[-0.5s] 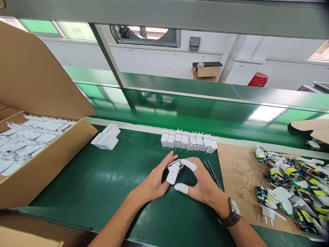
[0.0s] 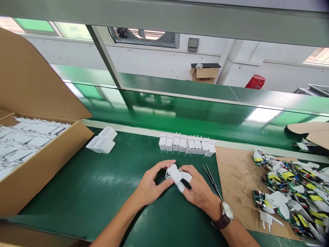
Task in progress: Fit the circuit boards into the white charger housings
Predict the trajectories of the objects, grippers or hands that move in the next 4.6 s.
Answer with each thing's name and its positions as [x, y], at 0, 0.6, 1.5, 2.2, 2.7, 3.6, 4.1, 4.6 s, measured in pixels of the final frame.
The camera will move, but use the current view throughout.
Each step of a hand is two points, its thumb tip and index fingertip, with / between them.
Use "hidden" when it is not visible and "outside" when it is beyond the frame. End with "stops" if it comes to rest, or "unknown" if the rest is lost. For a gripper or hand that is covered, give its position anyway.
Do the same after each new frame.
white charger housing: [172, 172] [158, 190] [148, 190] [154, 185] [152, 186] [162, 196] [163, 184] [169, 191]
left hand: [172, 178]/[173, 167] [166, 176]/[178, 169] [158, 169]/[162, 158] [163, 170]/[163, 158] [157, 169]/[159, 160] [175, 182]/[167, 167] [172, 179]/[169, 158] [176, 184]/[167, 169]
right hand: [181, 181]/[175, 173] [181, 182]/[170, 175] [175, 182]/[164, 176] [175, 182]/[166, 176] [175, 181]/[164, 171] [180, 174]/[176, 174] [176, 180]/[176, 166] [176, 180]/[170, 176]

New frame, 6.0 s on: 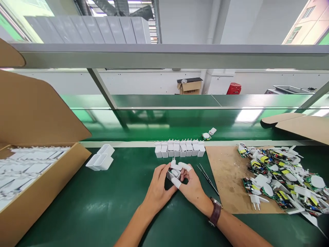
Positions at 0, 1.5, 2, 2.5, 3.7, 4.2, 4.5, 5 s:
white charger housing: [173, 174] [150, 152] stops
white charger housing: [104, 162] [104, 162] [104, 162] [104, 162] [150, 174] [162, 168] [165, 167] [167, 170]
circuit board with white plug cap: [208, 135] [208, 135] [202, 132] [197, 172] [168, 189] [175, 185] [187, 170] [186, 167]
left hand: [172, 181]/[171, 164] [181, 133]/[181, 128] [194, 131]/[189, 131] [182, 165]/[187, 162] [145, 184]/[145, 186] [163, 181]/[168, 163] [167, 183]/[171, 166] [167, 180]/[173, 158]
right hand: [175, 179]/[177, 165] [172, 191]/[167, 186] [167, 193]/[166, 186] [185, 167]/[182, 159] [181, 183]/[170, 172] [181, 189]/[171, 173] [188, 174]/[182, 162] [188, 168]/[187, 154]

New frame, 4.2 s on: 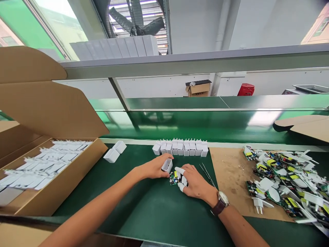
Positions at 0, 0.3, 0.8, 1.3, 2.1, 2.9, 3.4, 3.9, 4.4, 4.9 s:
white charger housing: [167, 165] [170, 165] [170, 168] [170, 169] [171, 166] [171, 167] [171, 167] [172, 170] [170, 172] [174, 172]
circuit board with white plug cap: [175, 178] [186, 164] [187, 160] [182, 161] [176, 166] [177, 165] [176, 166] [177, 168] [169, 170] [170, 166]
left hand: [167, 176]/[172, 161] [170, 178]/[175, 164] [170, 175]/[177, 156] [175, 172]/[174, 157] [168, 172]/[170, 154] [169, 172]/[172, 155] [171, 172]/[172, 155] [175, 176]/[174, 156] [173, 171]/[177, 164] [172, 163]/[175, 157]
right hand: [183, 185]/[174, 170] [190, 172]/[185, 160] [190, 166]/[190, 153] [187, 168]/[186, 155] [183, 176]/[178, 161] [183, 175]/[179, 159] [184, 176]/[180, 159] [180, 176]/[177, 161] [178, 177]/[173, 168] [180, 181]/[169, 171]

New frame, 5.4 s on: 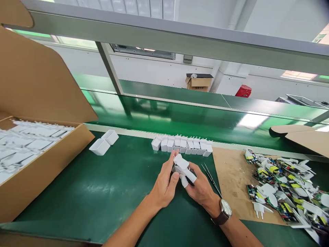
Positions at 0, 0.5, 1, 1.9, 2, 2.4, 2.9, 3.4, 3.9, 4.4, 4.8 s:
white charger housing: [179, 168] [180, 170] [180, 169] [180, 169] [179, 167] [176, 168] [175, 165] [185, 170] [181, 172] [184, 170] [171, 164]
left hand: [176, 173]/[173, 151] [182, 179]/[178, 156] [180, 178]/[176, 157] [180, 174]/[173, 154] [179, 171]/[172, 152] [175, 168]/[171, 152] [177, 169]/[172, 153] [183, 177]/[178, 159] [184, 178]/[178, 158] [181, 178]/[188, 167] [174, 169]/[172, 164]
right hand: [185, 176]/[180, 165] [186, 178]/[181, 167] [188, 177]/[182, 167] [188, 175]/[181, 167] [187, 176]/[179, 168] [185, 175]/[180, 166] [186, 174]/[181, 166] [190, 167]/[180, 169] [189, 167]/[181, 165] [179, 181]/[186, 158] [194, 175]/[186, 172]

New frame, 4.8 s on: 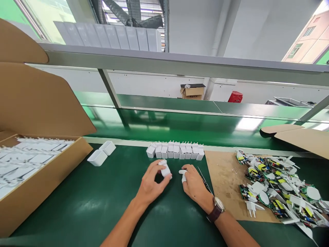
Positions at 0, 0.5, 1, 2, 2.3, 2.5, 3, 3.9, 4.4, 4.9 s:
white charger housing: [164, 169] [140, 151] [142, 150] [144, 147] [144, 147] [144, 147] [145, 147] [144, 151] stops
white charger housing: [107, 148] [107, 148] [107, 148] [118, 146] [118, 149] [118, 150] [117, 152] [117, 152] [129, 140] [170, 170]
left hand: [166, 174]/[164, 169] [141, 155]/[142, 147] unknown
right hand: [187, 179]/[180, 176] [184, 180]/[179, 179] [183, 179]/[179, 179] [184, 179]/[179, 178] [183, 179]/[178, 178] [183, 180]/[178, 178] [184, 181]/[179, 179] [184, 182]/[179, 178] [183, 183]/[179, 178] [213, 165]/[211, 163]

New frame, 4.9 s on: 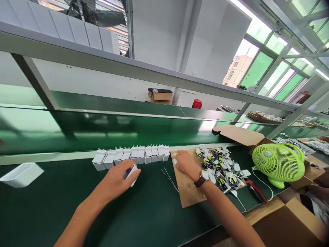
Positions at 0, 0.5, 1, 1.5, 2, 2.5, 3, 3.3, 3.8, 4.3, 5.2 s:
white charger housing: [132, 175] [123, 186] [116, 181] [113, 181] [114, 181] [114, 181] [111, 181] [118, 184] [131, 192] [123, 181] [124, 183]
circuit board with white plug cap: [199, 152] [196, 150] [145, 184] [124, 201] [122, 203] [118, 205] [128, 201] [141, 179] [143, 177] [136, 177] [135, 179]
left hand: [138, 169]/[133, 173] [130, 197]/[129, 183] [121, 187]/[118, 176] [116, 188]/[114, 168] [118, 187]/[114, 166] [116, 188]/[113, 166] [115, 187]/[115, 165] [124, 188]/[116, 166] [133, 202]/[136, 180] [125, 187]/[124, 167] [127, 189]/[127, 169]
right hand: [177, 162]/[176, 161] [197, 151]/[196, 147] [151, 191]/[138, 178] [146, 197]/[127, 185] [140, 194]/[128, 183] [133, 206]/[118, 191] [142, 204]/[126, 189] [148, 185]/[141, 171] [148, 183]/[143, 169] [143, 186]/[140, 169] [143, 188]/[139, 171]

